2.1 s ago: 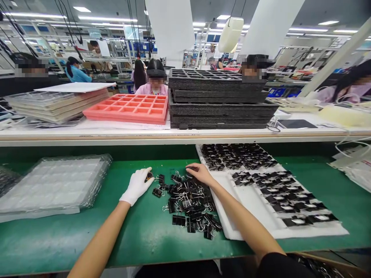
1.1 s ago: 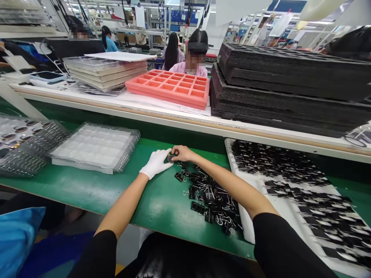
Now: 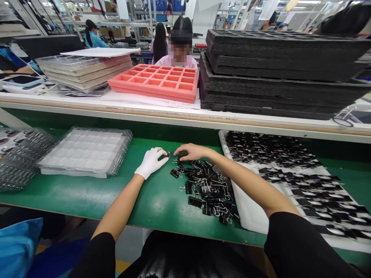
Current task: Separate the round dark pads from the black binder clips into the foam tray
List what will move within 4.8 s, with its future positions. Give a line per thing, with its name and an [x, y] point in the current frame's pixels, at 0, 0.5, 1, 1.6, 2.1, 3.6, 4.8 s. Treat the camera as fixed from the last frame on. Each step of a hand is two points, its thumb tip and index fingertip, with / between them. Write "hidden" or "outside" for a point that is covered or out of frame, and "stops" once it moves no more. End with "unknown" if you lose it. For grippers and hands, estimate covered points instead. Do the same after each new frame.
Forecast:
black binder clip: [182, 155] [178, 158] [177, 156] [177, 157] [178, 158] [163, 153] [165, 155]
left hand: [167, 158]/[166, 156] [168, 159]/[165, 152] [168, 160]/[164, 155] [171, 162]/[166, 156] [175, 161]/[170, 156] [165, 164]/[166, 150] [168, 159]/[166, 152]
right hand: [180, 160]/[174, 157] [177, 153]/[178, 154] [170, 138]/[172, 139] [172, 139]/[172, 139] [175, 138]/[175, 138] [182, 152]/[178, 156] [176, 139]/[176, 138]

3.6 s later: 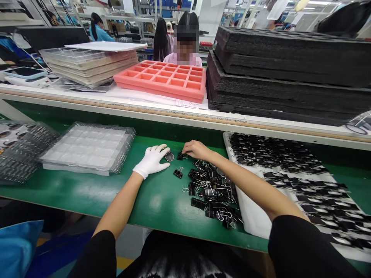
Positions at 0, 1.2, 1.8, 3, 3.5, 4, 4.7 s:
round metal-rimmed watch part: [169, 158] [174, 156] [175, 156] [233, 165] [289, 187] hidden hidden
round dark pad: [169, 157] [174, 155] [175, 155] [234, 164] hidden hidden hidden
black binder clip: [166, 152] [168, 154] [170, 155] [227, 166] [276, 186] [278, 186] hidden
black binder clip: [181, 156] [180, 157] [179, 156] [243, 164] [303, 188] [307, 191] hidden
left hand: [168, 163]/[170, 150] [171, 159]/[169, 151] [173, 158]/[172, 150] [166, 147]/[171, 150] unknown
right hand: [186, 152]/[182, 156] [179, 139]/[179, 138] [179, 139]/[179, 139] [239, 168]/[235, 163] [289, 190]/[287, 186] [295, 190]/[295, 188] [240, 191]/[233, 175]

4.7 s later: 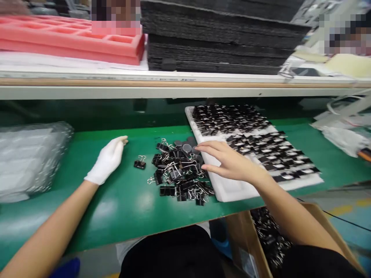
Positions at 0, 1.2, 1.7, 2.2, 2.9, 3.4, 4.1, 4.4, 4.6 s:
round metal-rimmed watch part: outside outside outside [96, 204] [153, 142] [154, 142] [151, 142] stops
round dark pad: hidden hidden hidden hidden [158, 138] [153, 140] stops
left hand: [122, 142]/[127, 138] [129, 171]/[134, 165] [8, 220]/outside [102, 208]/[89, 202] [158, 149]/[153, 139] [158, 148]/[155, 134] [154, 148]/[157, 134] [153, 146]/[154, 134] [154, 146]/[153, 130]
right hand: [203, 165]/[194, 150] [185, 151]/[178, 146] unknown

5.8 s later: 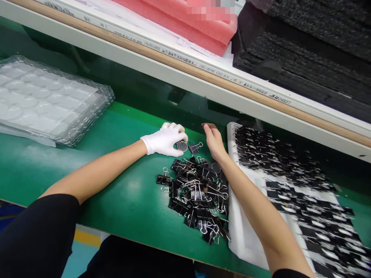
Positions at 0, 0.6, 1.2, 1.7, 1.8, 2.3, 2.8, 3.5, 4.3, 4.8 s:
black binder clip: [193, 149] [193, 149] [194, 146] [194, 145] [194, 144] hidden hidden [175, 141] [180, 139] [183, 140]
black binder clip: hidden hidden hidden hidden hidden hidden [208, 142] [193, 143] stops
left hand: [182, 151]/[185, 140] [184, 148]/[180, 140] [186, 150]/[180, 142] [190, 151]/[183, 143] [190, 151]/[182, 143] [186, 152]/[194, 138] [181, 155]/[187, 141] [181, 147]/[183, 137] [184, 147]/[185, 137] [187, 148]/[188, 137]
right hand: [206, 123]/[201, 124] [194, 126]/[193, 122] [204, 130]/[200, 128] [206, 132]/[202, 128] [205, 130]/[201, 127] [205, 150]/[201, 146] [209, 134]/[211, 140] [193, 127]/[200, 136] [199, 121]/[192, 121] [199, 120]/[193, 122]

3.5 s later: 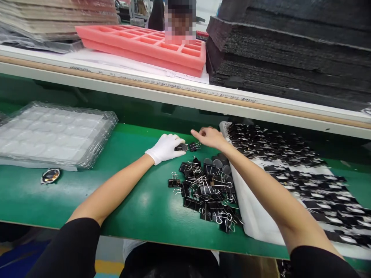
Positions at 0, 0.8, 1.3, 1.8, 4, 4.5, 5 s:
round metal-rimmed watch part: [183, 148] [187, 147] [189, 147] [190, 143] hidden hidden hidden
round dark pad: [183, 147] [187, 147] [189, 147] [190, 142] hidden hidden hidden
black binder clip: [178, 148] [181, 145] [185, 146] [189, 144] hidden hidden hidden
round metal-rimmed watch part: [50, 176] [50, 176] [50, 176] [50, 176] [50, 176] [55, 182] [144, 173]
left hand: [184, 152]/[184, 143] [187, 152]/[186, 143] [189, 152]/[189, 143] [184, 146]/[187, 142] [131, 174]/[130, 168] [64, 180]/[51, 180] [153, 176]/[146, 171]
right hand: [191, 133]/[198, 140] [194, 126]/[189, 128] [195, 126]/[189, 129] [199, 120]/[190, 124] [217, 166]/[213, 160] unknown

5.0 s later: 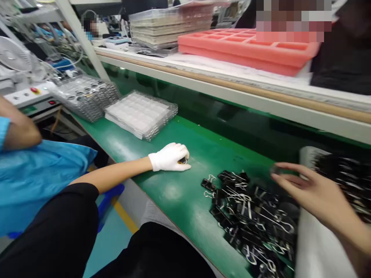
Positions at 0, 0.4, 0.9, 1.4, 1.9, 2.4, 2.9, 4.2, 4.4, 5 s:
round metal-rimmed watch part: [183, 160] [227, 149] [231, 153] [233, 156] [231, 154] [227, 151] [230, 153] [230, 153] [230, 154] [233, 155]
round dark pad: [275, 170] [246, 151] [238, 155] [233, 155] [231, 154] [228, 151] [231, 152] [230, 152] [230, 153] [233, 154]
black binder clip: hidden hidden hidden hidden [244, 171] [252, 155] [249, 161] [240, 159] stops
left hand: [189, 165]/[184, 159] [234, 160]/[237, 145] [234, 162]/[242, 144] [232, 161]/[246, 151] [232, 161]/[241, 148] [231, 157]/[234, 147] [231, 158]/[241, 149] [234, 160]/[238, 147] [233, 159]/[238, 146] [237, 162]/[241, 146]
right hand: [264, 172]/[268, 164] [243, 155]/[246, 148] [236, 158]/[236, 153] [248, 165]/[244, 166] [248, 175]/[239, 167] [256, 157]/[255, 160] [248, 161]/[247, 159] [244, 137]/[239, 136] [250, 138]/[247, 137] [257, 145]/[255, 143]

